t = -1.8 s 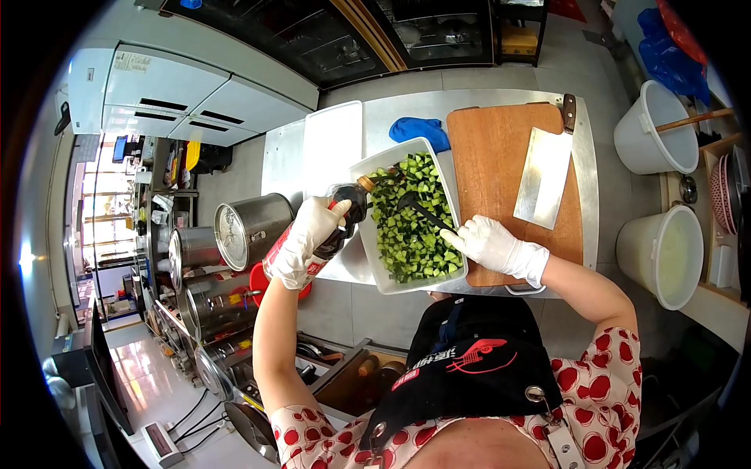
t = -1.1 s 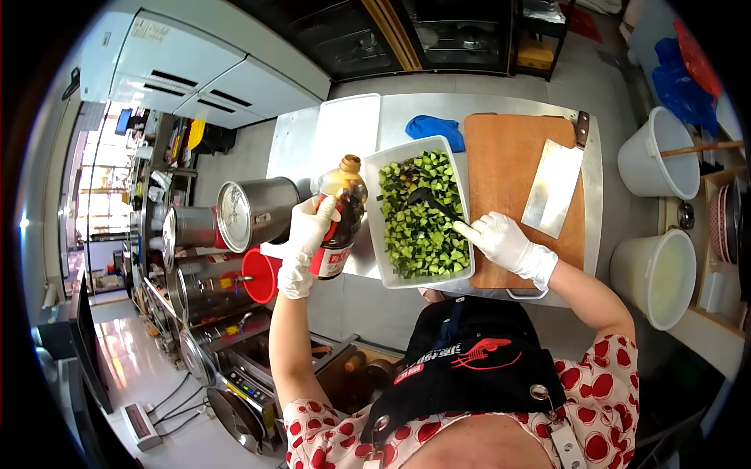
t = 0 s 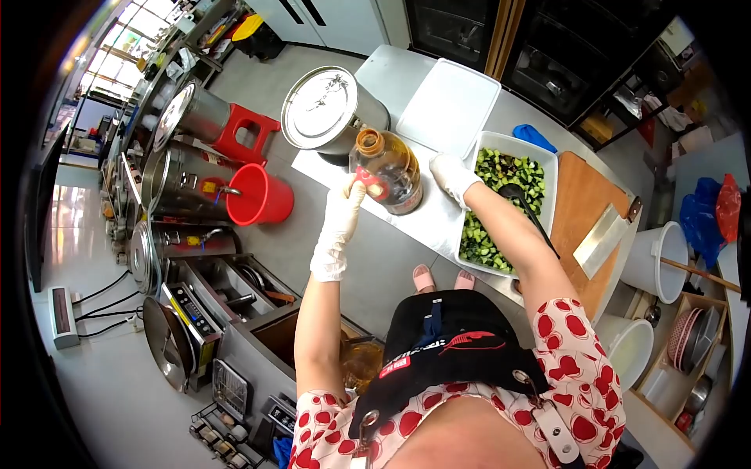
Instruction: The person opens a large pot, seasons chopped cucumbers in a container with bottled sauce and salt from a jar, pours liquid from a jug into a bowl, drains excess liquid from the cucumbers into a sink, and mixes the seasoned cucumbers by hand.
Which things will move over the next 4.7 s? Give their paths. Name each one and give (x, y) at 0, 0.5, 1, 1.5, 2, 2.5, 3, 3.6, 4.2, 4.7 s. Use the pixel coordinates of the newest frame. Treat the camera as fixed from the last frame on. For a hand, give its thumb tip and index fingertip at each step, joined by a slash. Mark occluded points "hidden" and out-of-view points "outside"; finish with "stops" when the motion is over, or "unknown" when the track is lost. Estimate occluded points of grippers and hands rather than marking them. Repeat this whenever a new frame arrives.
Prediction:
large soy sauce bottle with red handle: (387, 174) (391, 169) (380, 268) (384, 403) outside outside stops
small gold bottle cap: (448, 141) (421, 98) (336, 287) (350, 455) outside outside outside outside outside outside
left hand: (364, 179)/(372, 182) (367, 172)/(377, 178) (352, 304)/(365, 303) (371, 450)/(381, 440) outside outside outside outside outside outside
right hand: (441, 169)/(440, 168) (420, 101)/(422, 95) (354, 281)/(335, 259) (362, 445)/(339, 459) outside outside outside outside outside outside

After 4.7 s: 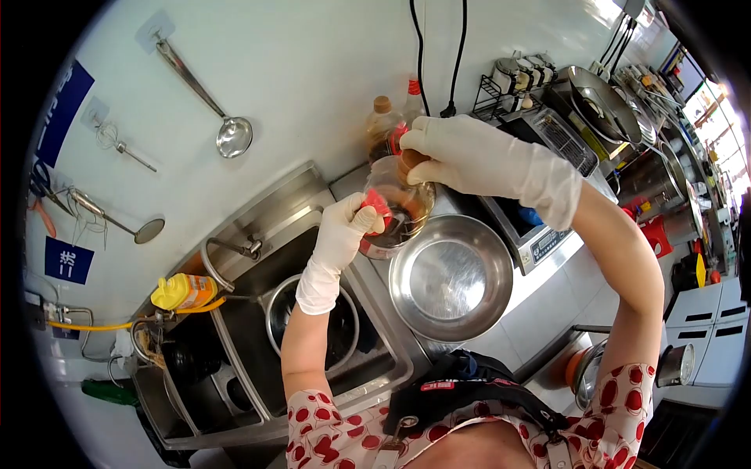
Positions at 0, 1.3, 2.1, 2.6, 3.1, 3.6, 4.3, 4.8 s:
large soy sauce bottle with red handle: (395, 209) (357, 178) stops
small gold bottle cap: (414, 157) (337, 139) stops
glass salt jar with metal lid: (505, 76) (505, 76) (505, 76) (507, 78) (520, 64) (647, 196) (662, 382) (654, 397)
small metal seasoning spoon: hidden hidden hidden hidden hidden hidden (675, 398) (654, 412)
left hand: (374, 207)/(380, 215) (333, 168)/(335, 175) (557, 153)/(550, 143) (514, 81)/(504, 85) (520, 58)/(523, 68) (650, 183)/(644, 192) (667, 372)/(660, 370) (657, 390)/(655, 388)
right hand: (415, 175)/(422, 159) (523, 363)/(530, 363) (581, 373)/(578, 377) (604, 347)/(600, 352) (606, 329)/(602, 334) (656, 309)/(654, 305) (670, 403)/(674, 402) (651, 422)/(651, 420)

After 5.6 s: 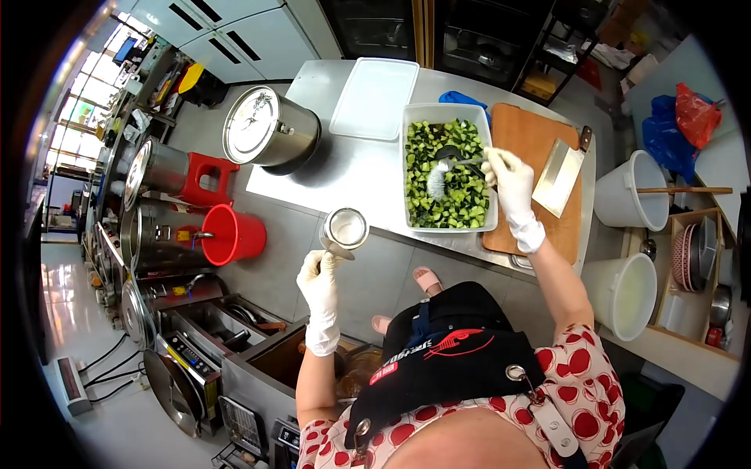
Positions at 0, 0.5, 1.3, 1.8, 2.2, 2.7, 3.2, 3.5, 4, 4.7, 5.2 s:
glass salt jar with metal lid: (345, 231) (332, 248) outside outside outside outside outside outside outside outside hidden
small metal seasoning spoon: (460, 163) (405, 165) hidden hidden hidden hidden hidden hidden hidden hidden hidden
left hand: (329, 253)/(334, 257) (321, 274)/(326, 277) outside outside outside outside (450, 420)/(440, 414) (470, 423)/(465, 420) (443, 461)/(446, 456) (435, 398)/(426, 404) (411, 393)/(412, 394)
right hand: (491, 158)/(485, 153) (448, 167)/(441, 157) (281, 384)/(272, 379) (319, 375)/(316, 368) (349, 378)/(352, 368) (423, 343)/(422, 333) (478, 329)/(471, 320) (480, 346)/(473, 338) (478, 362)/(473, 354) (464, 337)/(459, 330) (454, 328)/(451, 320)

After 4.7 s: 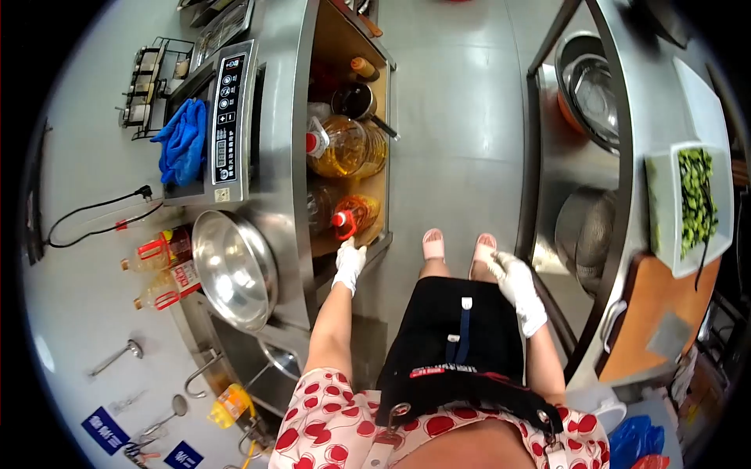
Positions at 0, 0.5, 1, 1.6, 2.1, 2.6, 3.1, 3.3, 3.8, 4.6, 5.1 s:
small oil bottle with red cap: (354, 215) (356, 209) (415, 175) (406, 154) stops
large clear plastic jug: (320, 208) (320, 208) (320, 208) (320, 208) (320, 204) (368, 216) (475, 191) (484, 185) (485, 184) stops
wide red jug cap: hidden hidden hidden hidden hidden (353, 228) (467, 197) (483, 190) (486, 186) (485, 186) (498, 187)
left hand: (364, 246)/(350, 237) (355, 211)/(353, 213) (392, 166)/(394, 171) (352, 183)/(344, 179) (296, 207)/(297, 215) (343, 217)/(349, 231) (474, 207)/(467, 211) (492, 206)/(487, 206) (479, 205)/(489, 201) (485, 228)/(492, 210) (488, 233)/(495, 214)
right hand: (490, 264)/(495, 253) (476, 241)/(482, 234) (485, 235)/(489, 228) (476, 228)/(480, 223) (476, 232)/(480, 225) (487, 254)/(493, 249) (502, 239)/(507, 232) (520, 212)/(522, 207) (476, 185)/(500, 183) (483, 197)/(480, 190) (484, 196)/(487, 193)

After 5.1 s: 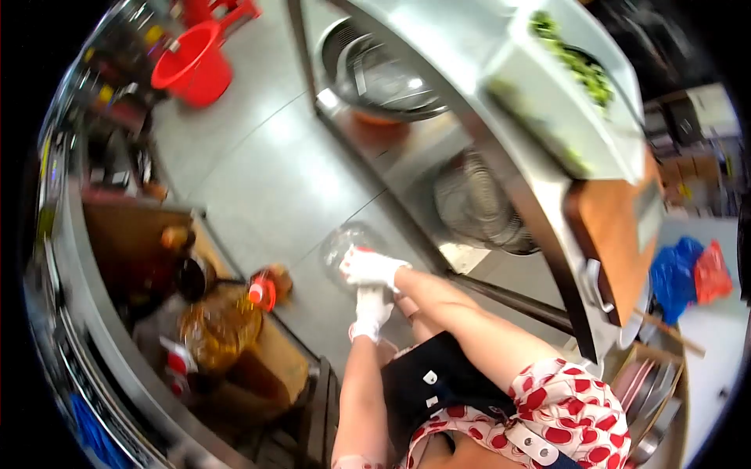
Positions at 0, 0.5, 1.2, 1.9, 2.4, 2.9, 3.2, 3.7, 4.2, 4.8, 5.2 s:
wide red jug cap: (361, 254) (458, 367) (621, 227) (620, 218) stops
dark glass cabinet door with gold handle: hidden (619, 62) (619, 62) (619, 62) (619, 62) (619, 62) (619, 62) (655, 45) (672, 54) stops
left hand: (391, 303)/(381, 280) (383, 337)/(367, 315) (389, 416)/(367, 392) (706, 283)/(725, 255) (704, 152)/(711, 135) (670, 97)/(670, 82) (647, 62)/(642, 51) outside outside (619, 33)/(619, 34) (613, 9)/(612, 10)
right hand: (356, 279)/(355, 273) (453, 403)/(483, 363) (630, 264)/(658, 235) (702, 254)/(703, 250) (703, 172)/(701, 166) (674, 73)/(670, 68) (643, 19)/(637, 12) outside outside stops

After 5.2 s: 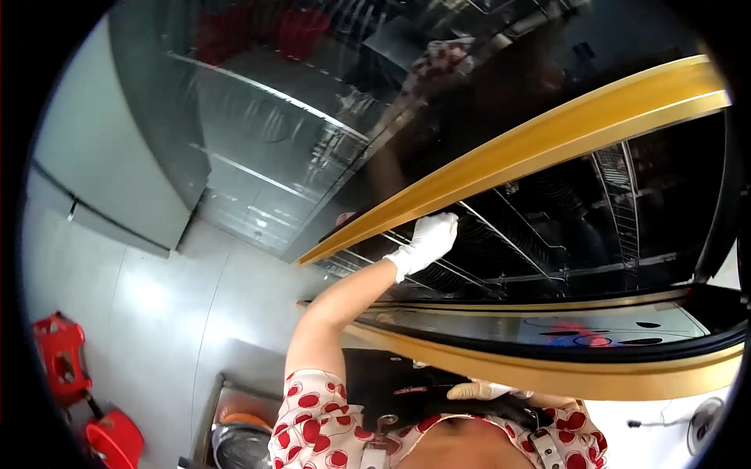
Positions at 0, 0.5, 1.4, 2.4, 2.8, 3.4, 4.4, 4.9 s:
large black bowl: (460, 229) (356, 322) outside outside outside stops
dark glass cabinet door with gold handle: (552, 342) (545, 263) (468, 374) (468, 374) (468, 374) (468, 374) hidden hidden
left hand: (453, 225)/(451, 228) (346, 307)/(341, 299) outside outside outside outside outside outside
right hand: (449, 393)/(425, 357) (445, 379)/(424, 338) outside outside outside outside outside outside

